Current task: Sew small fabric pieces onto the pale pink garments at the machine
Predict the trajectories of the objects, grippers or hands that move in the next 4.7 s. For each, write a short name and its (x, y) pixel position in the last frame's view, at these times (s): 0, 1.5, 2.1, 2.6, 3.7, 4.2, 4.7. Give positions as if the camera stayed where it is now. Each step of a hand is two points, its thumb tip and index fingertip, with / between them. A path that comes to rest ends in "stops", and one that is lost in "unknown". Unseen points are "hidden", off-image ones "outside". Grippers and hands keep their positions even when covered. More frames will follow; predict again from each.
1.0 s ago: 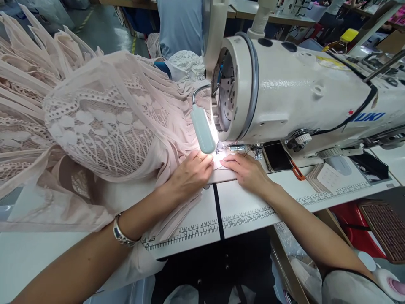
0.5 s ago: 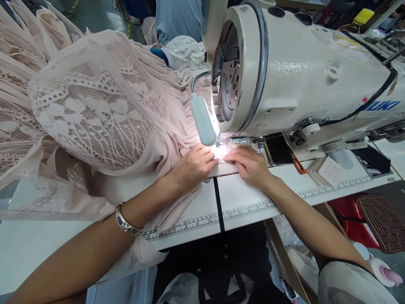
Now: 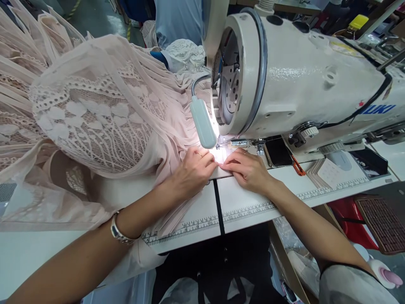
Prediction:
small pale pink fabric piece: (220, 156) (222, 156) (231, 154) (227, 162) (226, 159) (225, 158) (232, 151)
left hand: (211, 163)/(213, 166) (213, 159)/(210, 153) (207, 155)/(209, 154) (213, 153)/(213, 149) (212, 155)/(213, 146) (212, 155)/(212, 149) (194, 152)/(198, 153)
right hand: (232, 165)/(221, 170) (234, 160)/(216, 153) (233, 154)/(223, 151) (235, 158)/(221, 152) (233, 158)/(220, 150) (232, 157)/(219, 150) (238, 156)/(228, 154)

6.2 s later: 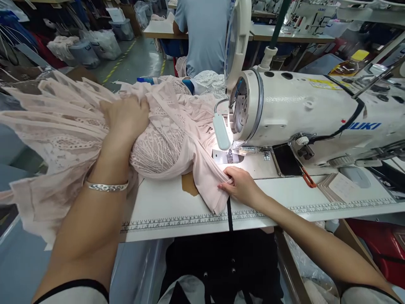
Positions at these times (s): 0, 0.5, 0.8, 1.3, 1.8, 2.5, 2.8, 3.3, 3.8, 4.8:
small pale pink fabric piece: hidden hidden (345, 187) (340, 191) (322, 170) (237, 169) (239, 168) (235, 166) (233, 167) (238, 167)
left hand: (142, 97)/(139, 104) (214, 189)/(211, 191) (216, 196)/(212, 196) (215, 180)/(214, 186) (223, 175)/(220, 181) (209, 178)/(219, 178) (226, 178)/(234, 173) (217, 167)/(229, 163) (224, 176)/(232, 168) (230, 172)/(236, 167)
right hand: (219, 184)/(230, 182) (226, 180)/(231, 175) (230, 171)/(230, 162) (321, 180)/(326, 184) (334, 171)/(328, 173) (248, 175)/(245, 176) (247, 170)/(246, 173) (237, 163)/(239, 168) (237, 163)/(239, 168) (242, 165)/(231, 159)

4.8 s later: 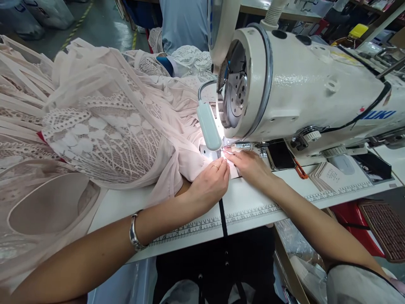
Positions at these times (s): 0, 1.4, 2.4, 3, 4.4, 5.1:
small pale pink fabric piece: (232, 167) (231, 161) (224, 160) (223, 163) (230, 164) (231, 163)
left hand: (222, 170)/(228, 164) (221, 165)/(227, 159) (199, 166)/(210, 167) (209, 168)/(214, 170) (221, 167)/(227, 160) (216, 165)/(223, 160)

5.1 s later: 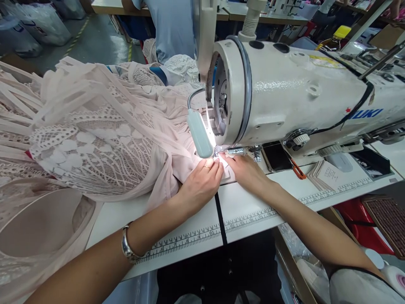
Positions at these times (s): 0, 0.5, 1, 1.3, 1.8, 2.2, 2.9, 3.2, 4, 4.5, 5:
bundle of pale pink lace garments: (94, 144) (93, 139) (91, 138) (89, 139) (90, 139) (92, 140) (92, 141) (94, 142) (103, 144) (102, 135) (97, 134)
small pale pink fabric piece: (226, 169) (217, 164) (221, 164) (220, 164) (220, 163) (220, 164) (219, 161) (220, 160) (232, 160) (227, 169) (226, 167)
left hand: (212, 171)/(219, 166) (197, 171)/(204, 174) unknown
right hand: (232, 164)/(220, 161) (235, 167)/(218, 165) (237, 163)/(222, 162) (234, 165)/(222, 171) (231, 173)/(220, 178) (232, 171)/(219, 174) (234, 169)/(217, 167) (234, 168)/(217, 161) (233, 160)/(224, 153) (235, 165)/(221, 159) (236, 165)/(219, 158)

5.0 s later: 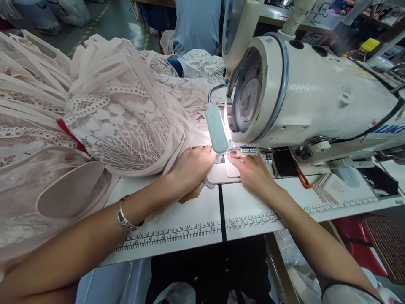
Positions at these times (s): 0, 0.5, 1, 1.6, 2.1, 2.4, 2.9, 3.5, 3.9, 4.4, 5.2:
bundle of pale pink lace garments: (115, 117) (116, 115) (116, 117) (116, 117) (136, 123) (132, 121) (114, 118) stops
small pale pink fabric piece: (232, 166) (231, 164) (230, 164) (236, 157) hidden hidden hidden hidden hidden hidden hidden
small pale pink fabric piece: hidden hidden hidden (341, 188) (337, 189) (363, 176) (245, 168) (233, 169) (231, 170) (230, 168) (237, 164)
left hand: (208, 162)/(213, 166) (214, 165)/(213, 174) (217, 168)/(217, 175) (220, 174)/(215, 184) (206, 169)/(222, 167) (210, 168)/(223, 172) (211, 170)/(220, 161) (211, 167)/(221, 159) (219, 178)/(230, 169) (218, 173)/(221, 177) (222, 173)/(232, 170)
right hand: (242, 166)/(226, 157) (238, 164)/(225, 157) (234, 162)/(226, 156) (236, 159)/(232, 162) (328, 189)/(331, 188) (355, 180)/(351, 184) (253, 172)/(249, 176) (231, 162)/(233, 169) (232, 161)/(233, 168) (233, 169)/(224, 167) (240, 164)/(224, 160)

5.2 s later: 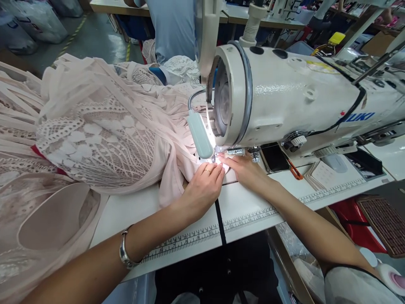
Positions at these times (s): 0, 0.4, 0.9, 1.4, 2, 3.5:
left hand: (215, 176)/(224, 171) (213, 175)/(223, 168) (214, 173)/(222, 166) (203, 168)/(208, 170) (203, 170)/(216, 167) (205, 168)/(213, 166)

